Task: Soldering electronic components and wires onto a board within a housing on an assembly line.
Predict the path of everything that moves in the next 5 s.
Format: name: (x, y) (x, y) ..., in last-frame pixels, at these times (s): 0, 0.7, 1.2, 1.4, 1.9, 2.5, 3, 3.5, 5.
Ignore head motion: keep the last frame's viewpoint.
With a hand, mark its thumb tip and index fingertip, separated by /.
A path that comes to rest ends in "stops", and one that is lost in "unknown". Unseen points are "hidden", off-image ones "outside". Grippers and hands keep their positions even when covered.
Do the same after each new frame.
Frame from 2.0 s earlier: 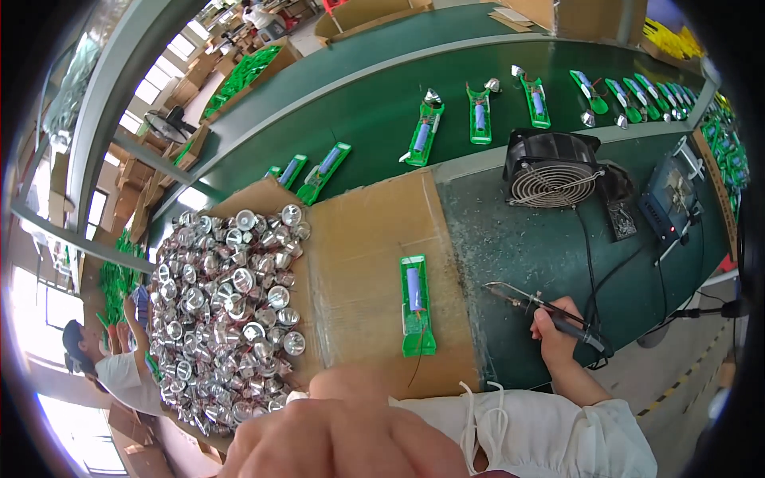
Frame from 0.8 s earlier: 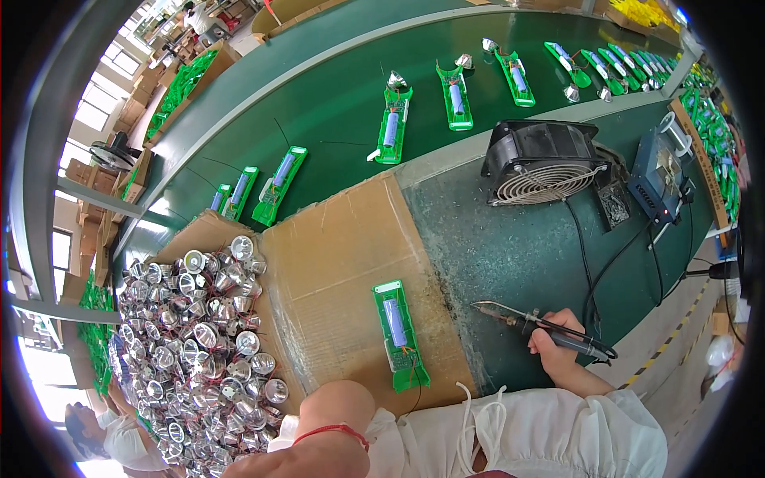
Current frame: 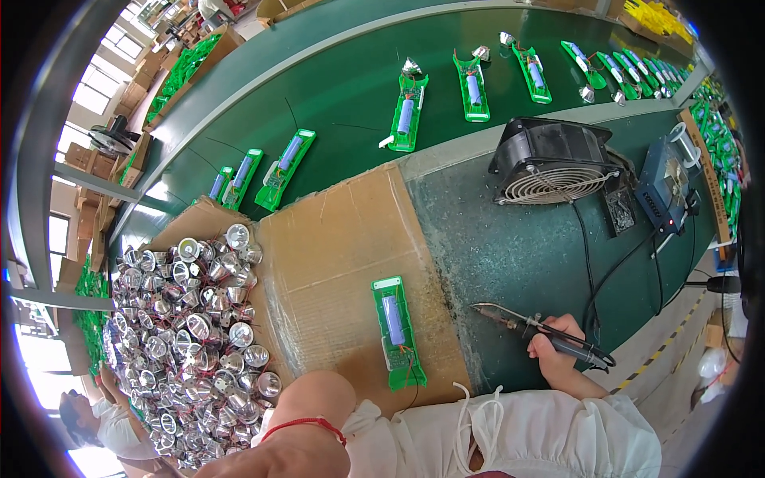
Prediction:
soldering iron: (550, 335) (547, 338) (546, 339) (546, 340) (545, 339) (544, 339) (544, 340) (555, 328) (492, 386)
small white part with wire: (385, 142) (385, 142) (413, 121) (422, 124) (439, 128) (440, 129) (445, 131) (447, 132) hidden
right hand: (534, 334)/(546, 330) (529, 339)/(542, 332) (526, 339)/(540, 333) (527, 338)/(540, 334) (526, 340)/(540, 334) (525, 341)/(540, 334) (527, 341)/(541, 334) (542, 326)/(550, 324) (475, 388)/(485, 378)

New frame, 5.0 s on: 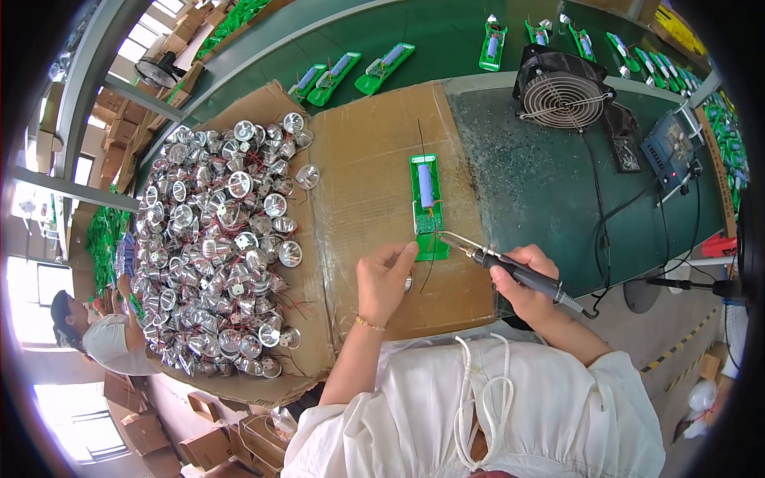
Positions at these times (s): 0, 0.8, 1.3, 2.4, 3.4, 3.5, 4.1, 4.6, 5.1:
soldering iron: (512, 269) (504, 253) (504, 253) (516, 260) (541, 246) (540, 245) (545, 236) (551, 235) (549, 245)
green housing with battery: (385, 68) (385, 68) (385, 68) (385, 68) (425, 45) (424, 47) (421, 183) stops
silver reflector with wires: (406, 282) hidden hidden hidden (463, 66) stops
silver reflector with wires: hidden hidden hidden hidden hidden hidden hidden (360, 217) (380, 206)
silver reflector with wires: (308, 177) (308, 177) (308, 177) (308, 177) (308, 177) (308, 177) (309, 180) (394, 181) (394, 181)
left hand: (412, 246)/(412, 253) (420, 238)/(415, 244) (418, 238)/(414, 245) (428, 239)/(421, 243) (424, 63)/(411, 58) (419, 55)/(402, 45) (322, 189)/(300, 177) (355, 253)/(331, 242) (372, 180)/(360, 192)
right hand: (495, 268)/(505, 261) (486, 248)/(497, 249) (487, 249)/(497, 249) (500, 253)/(510, 253) (523, 238)/(533, 238) (523, 238)/(532, 238) (527, 227)/(535, 230) (540, 227)/(546, 230) (534, 236)/(542, 237)

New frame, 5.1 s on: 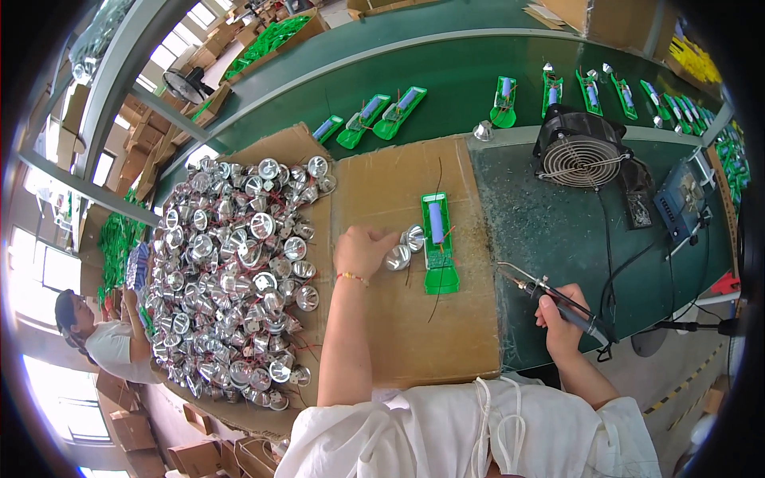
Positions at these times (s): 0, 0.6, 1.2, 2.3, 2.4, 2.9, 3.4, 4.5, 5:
soldering iron: (557, 304) (533, 305) (511, 287) (540, 293) (521, 298) (516, 293) (541, 299) (532, 295) (544, 294)
silver reflector with wires: (398, 257) (412, 324) (429, 312) (430, 308) (430, 309) (432, 309) (427, 304) (432, 309) (484, 120)
left hand: (393, 231)/(380, 241) (413, 285)/(410, 286) (433, 271)/(426, 276) (435, 269)/(427, 273) (436, 269)/(427, 273) (437, 269)/(429, 275) (435, 276)/(425, 268) (442, 273)/(436, 278) (414, 237)/(407, 226)
right hand: (544, 295)/(551, 296) (514, 302)/(523, 295) (493, 288)/(506, 285) (524, 291)/(534, 285) (501, 295)/(513, 291) (497, 290)/(509, 288) (530, 295)/(539, 291) (515, 291)/(526, 288) (528, 289)/(537, 288)

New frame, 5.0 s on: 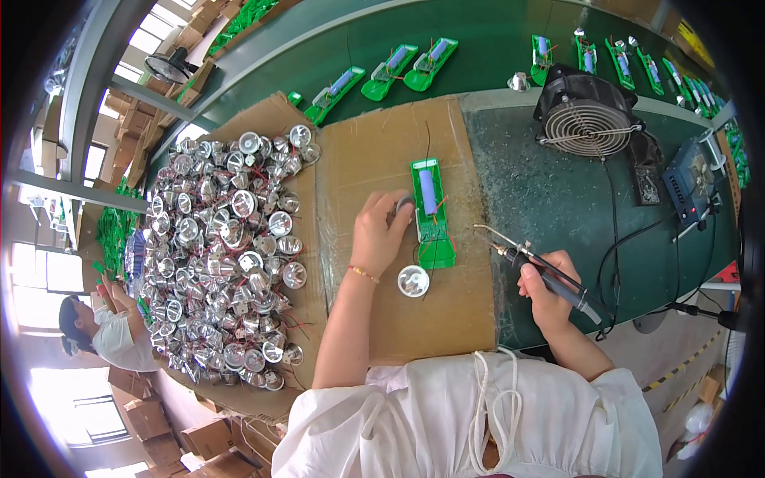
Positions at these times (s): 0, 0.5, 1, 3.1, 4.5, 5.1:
soldering iron: (544, 271) (562, 269) (553, 265) (522, 283) (531, 276) (547, 269)
green housing with battery: (432, 213) (458, 158) (524, 57) stops
green housing with battery: (430, 63) (430, 63) (437, 63) (431, 220) stops
silver reflector with wires: (404, 208) hidden hidden hidden hidden (395, 278)
left hand: (403, 206)/(396, 194) (435, 198)/(423, 204) (436, 79)/(436, 58) (421, 250)/(414, 254) (420, 243)/(412, 252) (432, 205)/(418, 189)
right hand: (526, 264)/(536, 263) (542, 258)/(550, 259) (532, 257)/(541, 257) (500, 274)/(512, 274) (514, 265)/(522, 264) (531, 256)/(539, 258)

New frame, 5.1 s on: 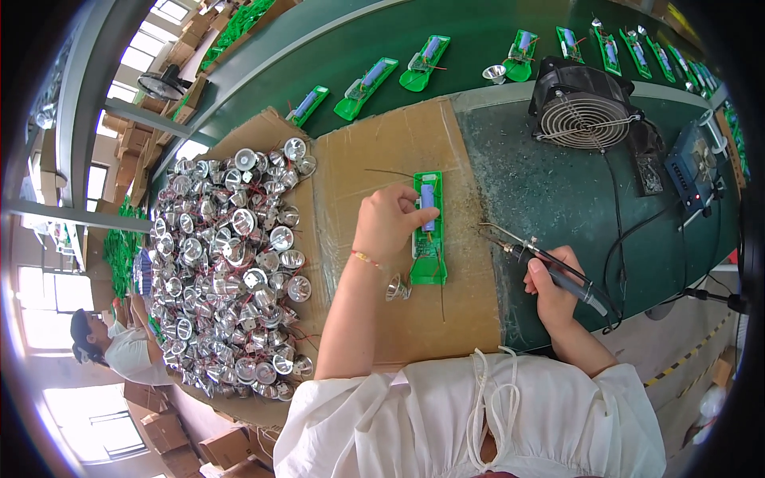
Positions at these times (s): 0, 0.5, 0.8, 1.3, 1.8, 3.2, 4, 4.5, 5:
soldering iron: (550, 270) (552, 268) (551, 267) (552, 266) (551, 267) (555, 255) (549, 266) (524, 274) (522, 275)
small white part with wire: (420, 204) (409, 183) (429, 179) (435, 180) (433, 180) hidden hidden hidden hidden
left hand: (430, 213)/(415, 197) (406, 167)/(400, 163) (418, 168)/(414, 166) (429, 175)/(419, 176) (421, 157)/(401, 158) (367, 191)/(352, 193) (277, 224)/(277, 219) (424, 241)/(418, 240) (432, 238)/(425, 238)
right hand: (533, 258)/(541, 259) (533, 258)/(541, 259) (534, 257)/(542, 258) (534, 257)/(542, 259) (535, 256)/(543, 258) (540, 247)/(546, 249) (534, 257)/(541, 258) (499, 268)/(511, 264) (496, 267)/(511, 267)

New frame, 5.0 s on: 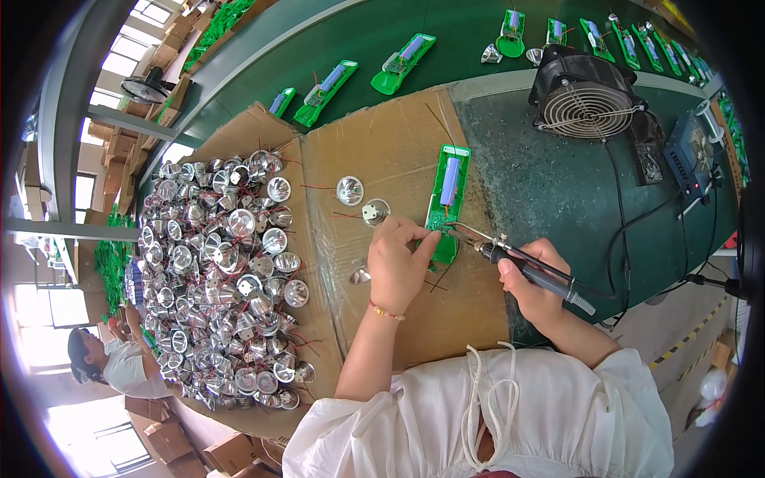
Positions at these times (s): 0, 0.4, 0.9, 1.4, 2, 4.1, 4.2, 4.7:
soldering iron: (530, 269) (540, 268) (544, 271) (542, 270) (531, 259) (555, 253) (563, 254) (569, 251)
silver reflector with wires: hidden hidden (416, 261) (418, 261) (433, 265) (481, 84) stops
left hand: (434, 234)/(426, 234) (435, 233)/(427, 233) (397, 245)/(401, 236) (394, 261)/(392, 250) (429, 239)/(426, 244) (387, 217)/(366, 190) (384, 240)/(387, 223) (346, 228)/(333, 235)
right hand: (503, 262)/(518, 261) (517, 261)/(528, 258) (523, 265)/(533, 262) (520, 267)/(532, 262) (506, 250)/(518, 250) (537, 244)/(539, 243) (546, 244)/(549, 244) (554, 239)/(559, 239)

